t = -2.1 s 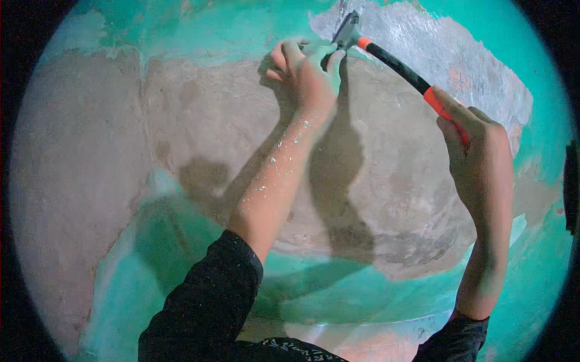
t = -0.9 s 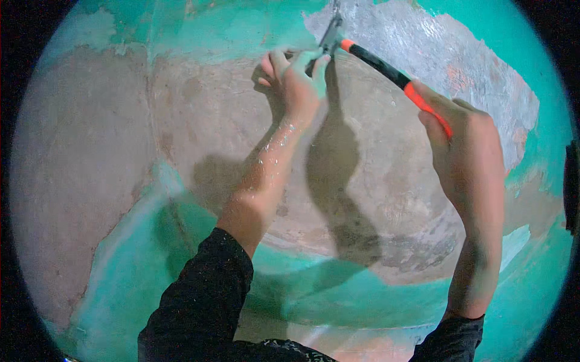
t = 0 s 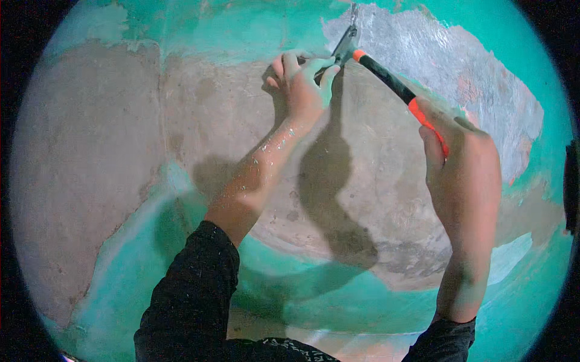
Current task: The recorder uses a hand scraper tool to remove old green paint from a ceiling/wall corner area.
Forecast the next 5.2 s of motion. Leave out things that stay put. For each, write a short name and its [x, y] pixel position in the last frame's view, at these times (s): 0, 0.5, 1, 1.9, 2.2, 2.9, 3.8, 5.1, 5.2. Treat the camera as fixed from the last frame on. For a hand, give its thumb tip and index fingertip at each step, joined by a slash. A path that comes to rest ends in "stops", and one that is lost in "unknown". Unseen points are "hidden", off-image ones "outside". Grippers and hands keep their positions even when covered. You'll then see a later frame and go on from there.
paint scraper with orange and black handle: [391, 82] [371, 73] [379, 83] [362, 84] [363, 92] [363, 94] [362, 83] [359, 81] [368, 89]
left hand: [335, 69]/[324, 64] [318, 61]/[311, 54] [321, 69]/[314, 61] [314, 60]/[304, 52] [319, 62]/[311, 54] [321, 69]/[314, 60] [316, 62]/[309, 54] [320, 54]/[313, 45] [326, 59]/[319, 50]
right hand: [430, 126]/[425, 99] [411, 125]/[406, 99] [414, 136]/[410, 109] [382, 144]/[382, 114] [371, 147]/[373, 114] [375, 161]/[378, 127] [383, 144]/[376, 109] [370, 148]/[376, 113] [377, 153]/[384, 118]

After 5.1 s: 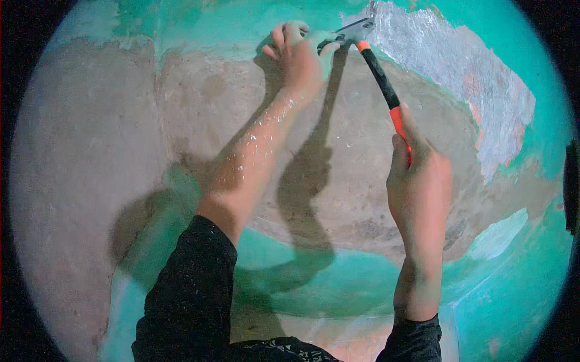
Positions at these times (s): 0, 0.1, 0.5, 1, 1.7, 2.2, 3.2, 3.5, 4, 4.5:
paint scraper with orange and black handle: [382, 81] [392, 89] [395, 90] [399, 84] [392, 74] [386, 79] [376, 74] [376, 81] [372, 79] [368, 71]
left hand: [336, 51]/[329, 41] [341, 56]/[334, 46] [343, 56]/[332, 46] [343, 54]/[335, 44] [337, 47]/[328, 36] [329, 50]/[324, 41] [319, 48]/[312, 40] [318, 55]/[309, 46] [318, 56]/[310, 47] [316, 50]/[308, 44]
right hand: [403, 147]/[406, 114] [409, 151]/[413, 119] [413, 146]/[415, 115] [418, 138]/[420, 107] [416, 129]/[416, 100] [409, 131]/[409, 99] [398, 132]/[399, 101] [397, 140]/[396, 112] [401, 142]/[399, 111] [399, 136]/[395, 107]

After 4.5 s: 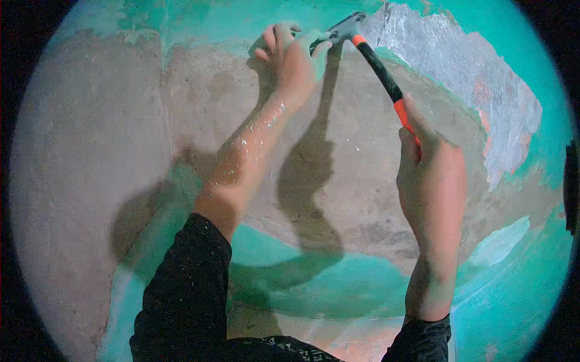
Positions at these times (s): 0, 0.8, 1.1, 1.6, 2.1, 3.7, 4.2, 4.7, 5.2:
paint scraper with orange and black handle: [382, 74] [384, 68] [381, 71] [396, 91] [398, 91] [408, 99] [416, 76] [407, 70] [400, 63]
left hand: [329, 50]/[320, 43] [332, 46]/[325, 38] [328, 50]/[319, 40] [338, 59]/[331, 50] [341, 60]/[333, 49] [341, 50]/[337, 36] [287, 60]/[280, 35] [289, 62]/[280, 36] [293, 63]/[283, 37]
right hand: [413, 143]/[410, 113] [414, 137]/[411, 105] [409, 137]/[408, 104] [419, 150]/[418, 120] [417, 155]/[417, 120] [425, 154]/[426, 128] [442, 122]/[439, 98] [435, 115]/[436, 91] [429, 111]/[430, 87]

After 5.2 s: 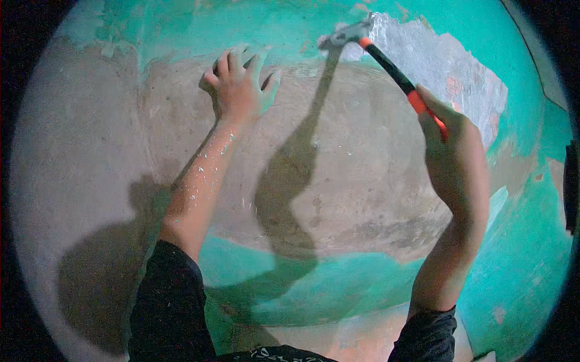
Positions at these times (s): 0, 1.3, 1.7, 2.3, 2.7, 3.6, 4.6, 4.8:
paint scraper with orange and black handle: [395, 72] [386, 87] [379, 77] [386, 80] [376, 72] [386, 74] [371, 58] [367, 52]
right hand: [425, 114]/[421, 93] [408, 120]/[406, 99] [414, 124]/[409, 104] [410, 113]/[405, 98] [408, 117]/[403, 103] [413, 110]/[406, 103] [396, 99]/[389, 86] [393, 102]/[387, 88]

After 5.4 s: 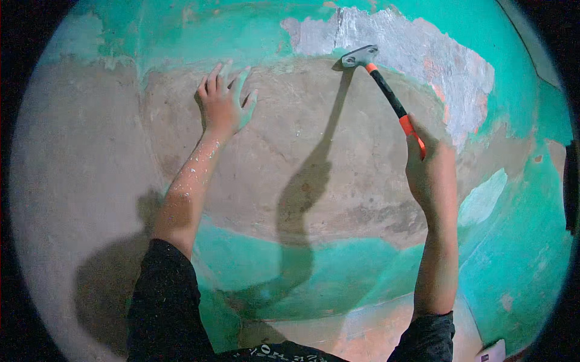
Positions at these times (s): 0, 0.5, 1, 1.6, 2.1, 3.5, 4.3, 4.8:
paint scraper with orange and black handle: [390, 95] [410, 107] [437, 104] [433, 91] [435, 85] [418, 65] [412, 62] [411, 59]
left hand: [253, 92]/[246, 67] [266, 95]/[256, 70] [379, 96]/[369, 82] [386, 82]/[376, 74] [387, 74]/[378, 72] [365, 66]/[355, 63] [360, 66]/[351, 65] [357, 64]/[345, 64]
right hand: [415, 137]/[411, 119] [433, 146]/[431, 129] [457, 140]/[455, 123] [459, 125]/[456, 108] [464, 115]/[459, 98] [456, 93]/[449, 78] [455, 87]/[448, 72] [450, 81]/[445, 73]

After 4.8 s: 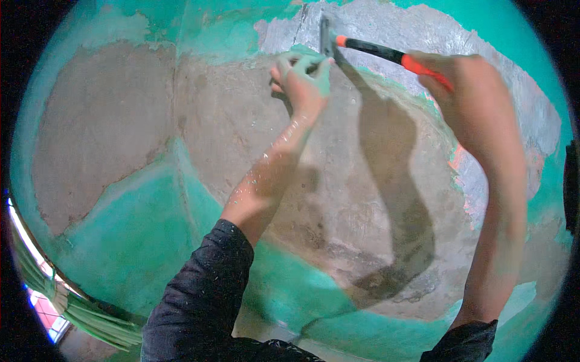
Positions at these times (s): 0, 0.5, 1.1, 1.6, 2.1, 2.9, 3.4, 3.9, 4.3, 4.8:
paint scraper with orange and black handle: [384, 52] [386, 52] [384, 56] [375, 48] [375, 49] [370, 50] [354, 45] [368, 81] [355, 96] [334, 86]
left hand: [331, 64]/[319, 65] [330, 65]/[321, 65] [332, 68]/[320, 66] [323, 61]/[314, 61] [330, 63]/[322, 60] [323, 61]/[314, 58] [314, 61]/[308, 60] [314, 69]/[307, 67] [314, 72]/[306, 68] [296, 63]/[291, 58]
right hand: [423, 74]/[420, 63] [431, 76]/[421, 57] [430, 79]/[422, 60] [416, 72]/[407, 51] [412, 73]/[403, 51] [399, 72]/[391, 51] [385, 67]/[384, 47] [391, 125]/[391, 99] [372, 153]/[375, 125] [346, 138]/[352, 114]

